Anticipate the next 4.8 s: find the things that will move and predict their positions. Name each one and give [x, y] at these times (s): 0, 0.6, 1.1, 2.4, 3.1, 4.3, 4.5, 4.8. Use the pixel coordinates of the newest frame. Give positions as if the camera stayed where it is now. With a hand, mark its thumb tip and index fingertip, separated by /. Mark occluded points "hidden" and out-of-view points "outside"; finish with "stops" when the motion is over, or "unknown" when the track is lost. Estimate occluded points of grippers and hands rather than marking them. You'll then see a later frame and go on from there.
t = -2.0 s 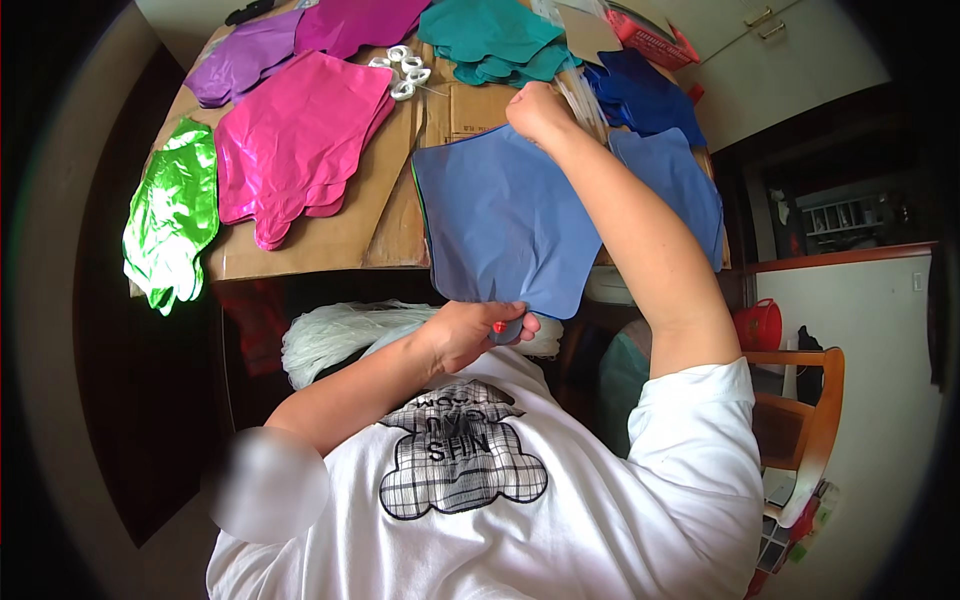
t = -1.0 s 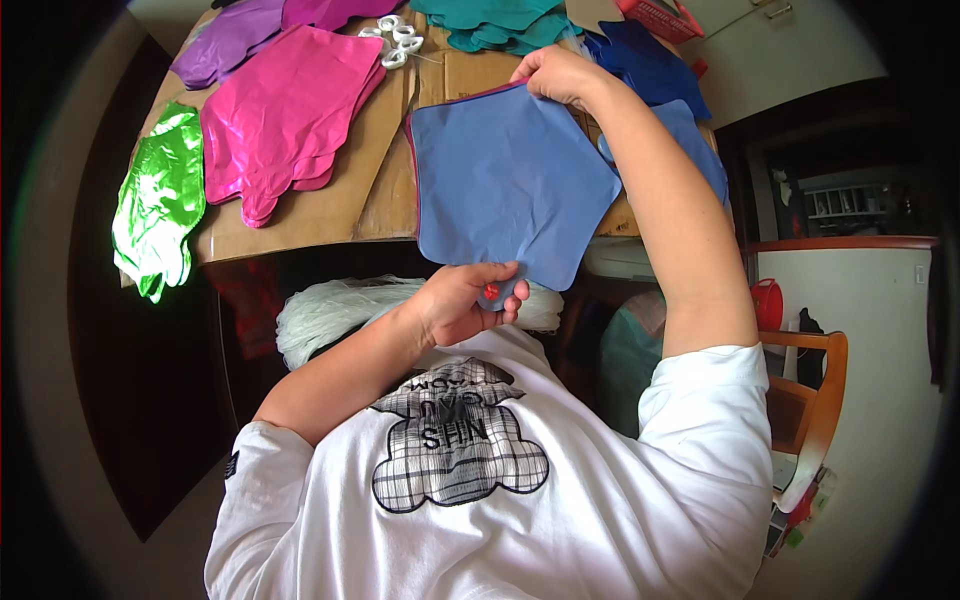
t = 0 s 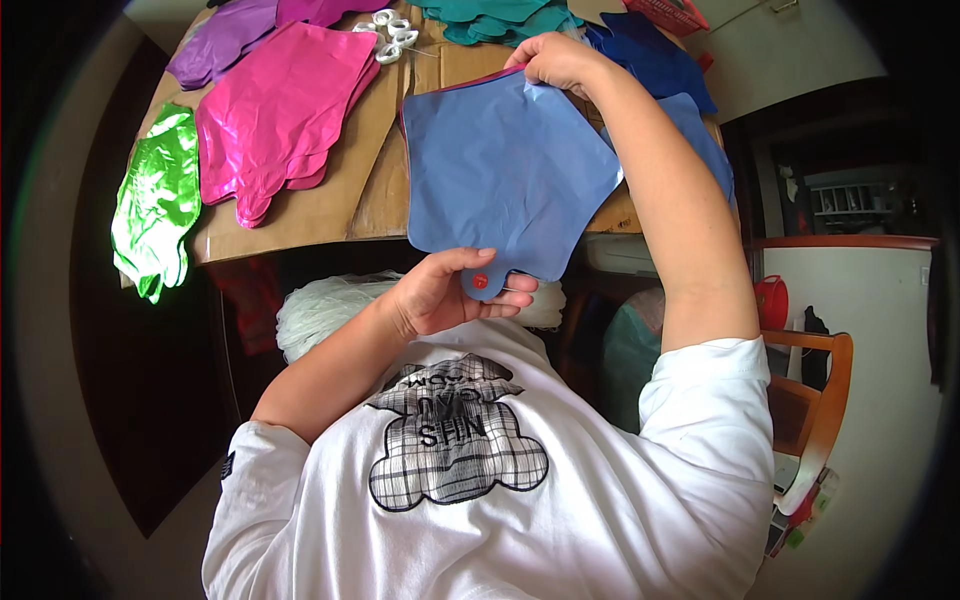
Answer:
left hand: [489, 245]/[520, 258] [513, 246]/[522, 258] [514, 255]/[524, 266] [524, 252]/[532, 264] [523, 252]/[525, 269] [514, 247]/[523, 257] stops
right hand: [531, 79]/[507, 72] [531, 77]/[507, 70] [519, 52]/[510, 51] [526, 79]/[511, 75] [519, 73]/[506, 70] [512, 59]/[507, 70] [522, 64]/[519, 67] [522, 65]/[502, 65]

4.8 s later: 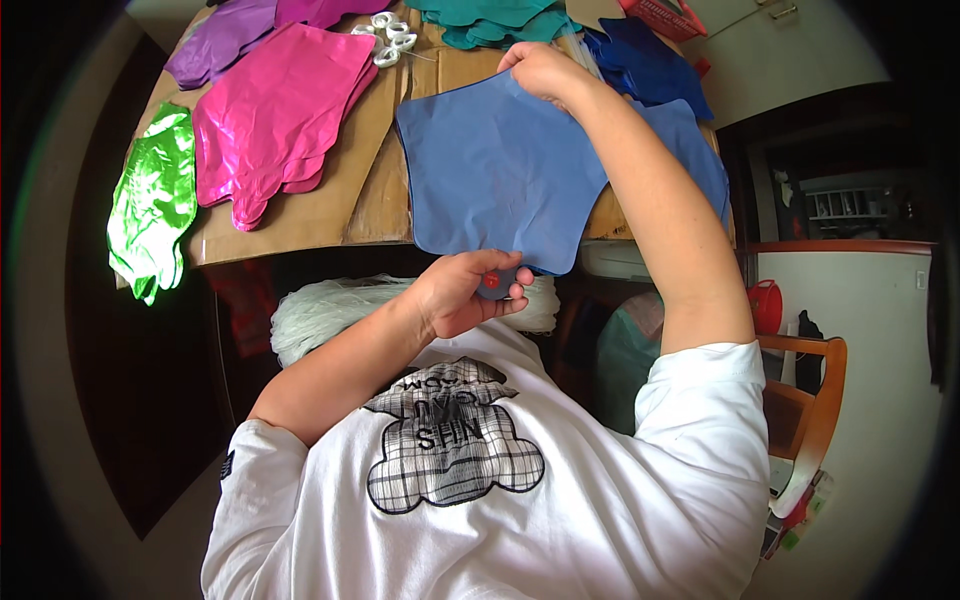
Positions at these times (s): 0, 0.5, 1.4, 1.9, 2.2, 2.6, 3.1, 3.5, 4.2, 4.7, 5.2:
stack of foil star balloons, blue and pink outer layers: [501, 172] [505, 166] [507, 195] [501, 181] [507, 176] [515, 174] [511, 180] [507, 177] [509, 173] [474, 164] [484, 138]
left hand: [511, 252]/[519, 262] [510, 248]/[516, 263] [523, 255]/[526, 271] [512, 248]/[512, 265] [513, 249]/[509, 263] [512, 250]/[509, 259] [438, 244]/[433, 215] [452, 195]/[473, 132] [448, 220]/[472, 130] [450, 219]/[462, 122] [453, 212]/[469, 106]
right hand: [519, 70]/[500, 70] [513, 66]/[495, 59] [427, 148]/[424, 152] [470, 119]/[464, 114] [512, 144]/[502, 135] [509, 143]/[502, 136] [511, 145]/[505, 139] [508, 146]/[505, 139] [574, 203]/[565, 237] [490, 146]/[497, 141] [469, 168]/[476, 154]

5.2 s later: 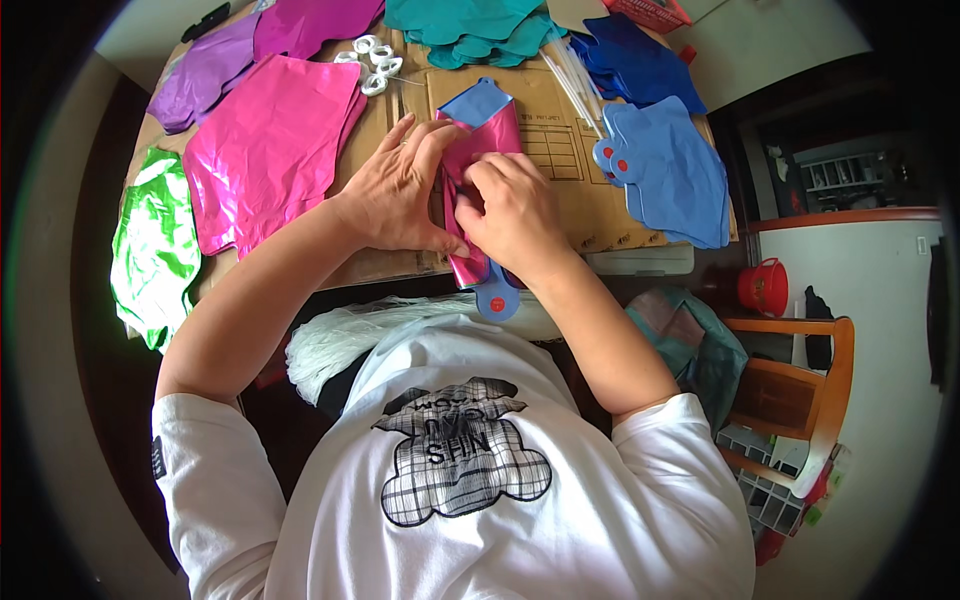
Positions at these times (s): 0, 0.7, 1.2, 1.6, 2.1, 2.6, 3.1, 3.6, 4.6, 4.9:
stack of foil star balloons, blue and pink outer layers: [480, 162] [484, 203] [486, 194] [487, 194] [491, 179] [532, 207] [541, 239] [559, 320] [519, 285] [522, 248]
left hand: [457, 240]/[462, 131] [465, 246]/[467, 144] [462, 251]/[468, 151] [465, 225]/[466, 147] [438, 142]/[405, 97] [501, 215]/[515, 211] [506, 220]/[518, 220] [475, 250]/[524, 229] [486, 256]/[507, 256] [476, 240]/[471, 225]
right hand: [469, 194]/[474, 180] [469, 181]/[496, 115] [500, 340]/[511, 265] [505, 150]/[509, 160] [501, 161]/[493, 151] [565, 234]/[541, 226] [574, 229]/[550, 230] [604, 265]/[585, 265] [564, 276]/[553, 257] [547, 259]/[536, 255]

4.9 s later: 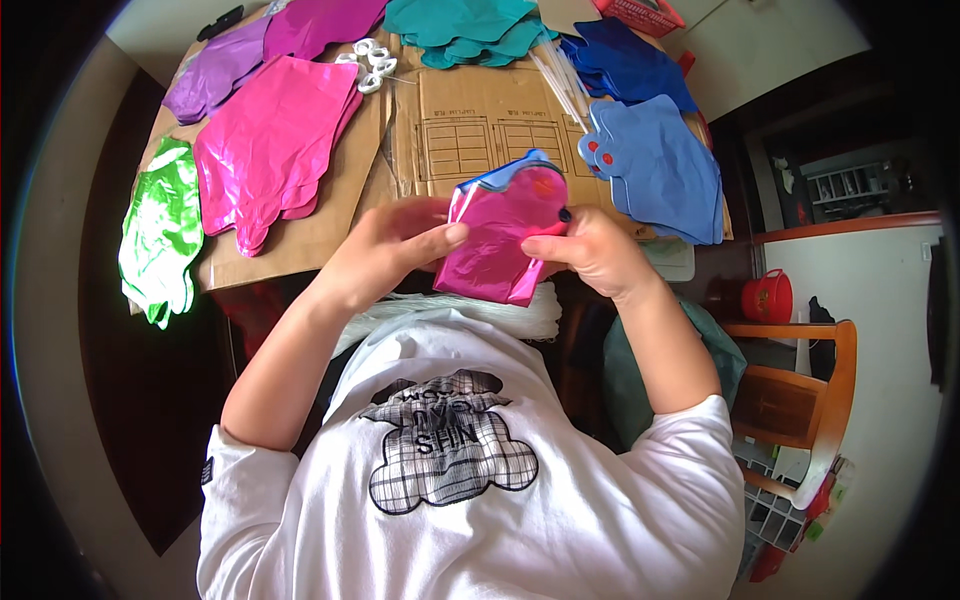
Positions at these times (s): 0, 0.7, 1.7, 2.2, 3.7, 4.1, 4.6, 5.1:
stack of foil star balloons, blue and pink outer layers: [501, 232] [506, 256] [502, 224] [443, 248] [615, 140] [675, 118] [689, 126] [633, 131]
cardboard backing card with blue printed side: [566, 13] [566, 13] [566, 13] [566, 13] [566, 13] [562, 5] outside [485, 121]
left hand: [453, 220]/[454, 211] [459, 209]/[480, 206] [456, 262]/[472, 264] [462, 250]/[479, 253] [564, 128]/[551, 149] [536, 31]/[537, 33] outside [428, 173]/[432, 167]
right hand: [525, 243]/[516, 241] [554, 228]/[542, 242] [522, 248]/[509, 239] [472, 271]/[447, 220] [617, 155]/[613, 141] [680, 129]/[678, 108] [695, 138]/[693, 110] [640, 142]/[638, 110]

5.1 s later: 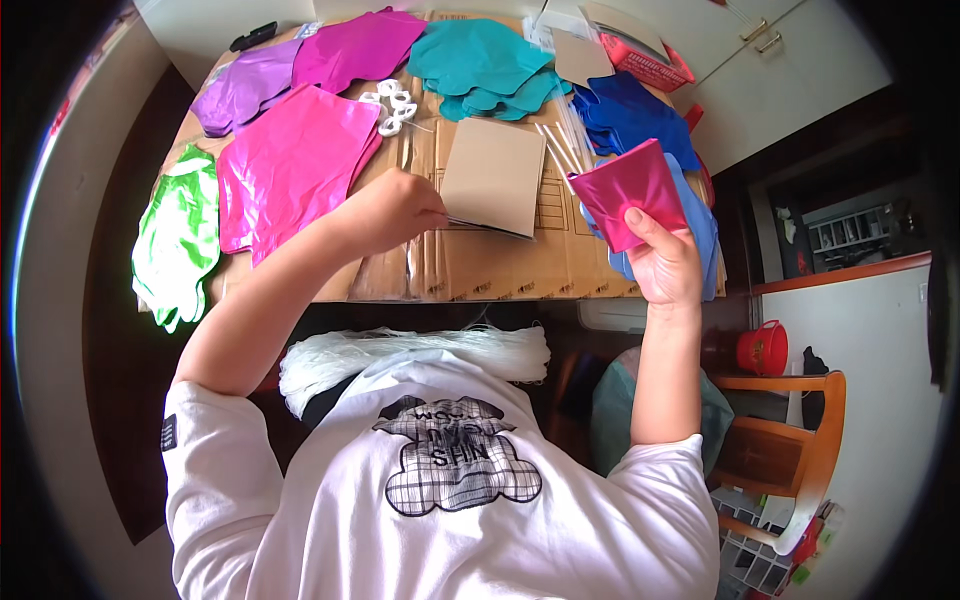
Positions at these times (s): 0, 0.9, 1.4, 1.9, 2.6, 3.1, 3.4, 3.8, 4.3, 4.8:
stack of foil star balloons, blue and pink outer layers: [629, 195] [452, 276] [445, 267] [414, 279] [414, 288] [457, 282] [443, 279] [419, 288] [420, 281] [463, 281]
cardboard backing card with blue printed side: [492, 175] [444, 227] [440, 222] [447, 215] [421, 243] [461, 238] [445, 232] [453, 231] [455, 232] [464, 238]
cardboard backing card with blue printed side: hidden [478, 180] [478, 180] [478, 180] [581, 81] [587, 62] [575, 62] stops
left hand: [435, 221]/[439, 216] [439, 336]/[439, 308] [442, 306]/[451, 302] [431, 298]/[447, 300] [400, 319]/[416, 321] [436, 311]/[452, 318] [438, 310]/[455, 312] [437, 309]/[450, 310] [439, 306]/[452, 306] [441, 308]/[460, 316]
right hand: [634, 207]/[636, 173] [459, 292]/[460, 282] [463, 275]/[471, 231] [432, 325]/[401, 257] [666, 120]/[656, 128] [615, 96]/[620, 74] [483, 276]/[461, 234] [444, 339]/[408, 272] [443, 341]/[412, 270] [416, 118]/[416, 111]

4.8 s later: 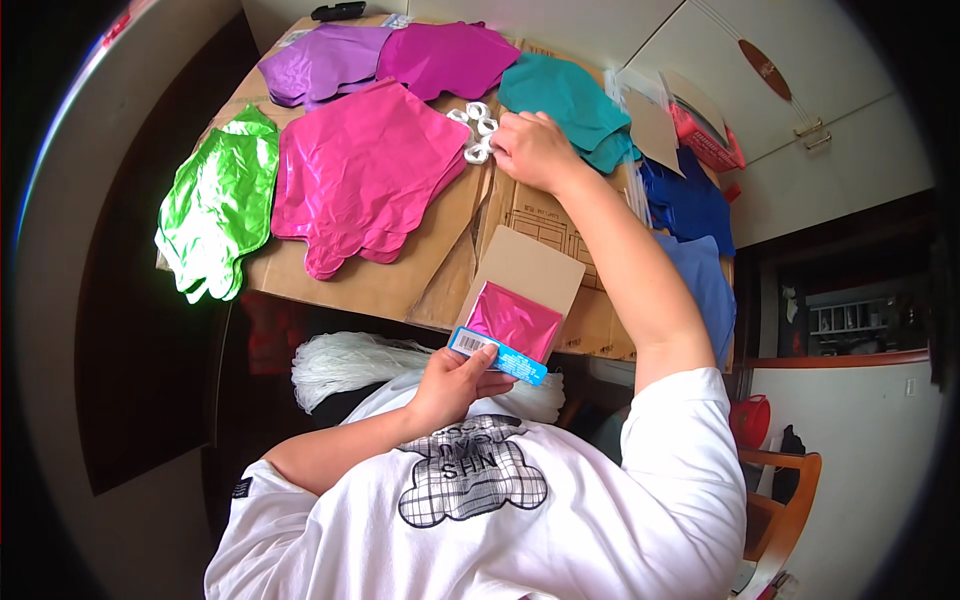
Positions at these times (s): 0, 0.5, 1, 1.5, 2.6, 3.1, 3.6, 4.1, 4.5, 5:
stack of foil star balloons, blue and pink outer layers: [514, 322] [515, 325] [508, 332] [503, 328] [504, 359] [497, 366] [503, 346] [502, 343] [478, 332] [474, 329]
cardboard backing card with blue printed side: [525, 282] [530, 285] [524, 292] [519, 285] [503, 299] [494, 299] [499, 284] [500, 283] [522, 271] [524, 272]
small white ribbon coil: [489, 139] [583, 199] [573, 201] [573, 201] [521, 339] hidden hidden hidden hidden hidden
small white ribbon coil: [475, 153] [546, 202] [547, 202] [493, 131] [482, 141] stops
left hand: [489, 343]/[504, 354] [488, 346]/[503, 353] [481, 352]/[497, 358] [478, 349]/[494, 356] [479, 369]/[493, 363] [476, 375]/[490, 373] [479, 363]/[492, 369] [478, 359]/[492, 367] [478, 348]/[489, 359] [481, 340]/[493, 348]
right hand: [498, 149]/[499, 142] [591, 204]/[591, 201] [597, 213]/[594, 186] [492, 122]/[503, 125] [534, 342]/[529, 332] [511, 354]/[507, 347] [503, 339]/[506, 336] [503, 339]/[515, 320] [487, 363]/[472, 300] unknown

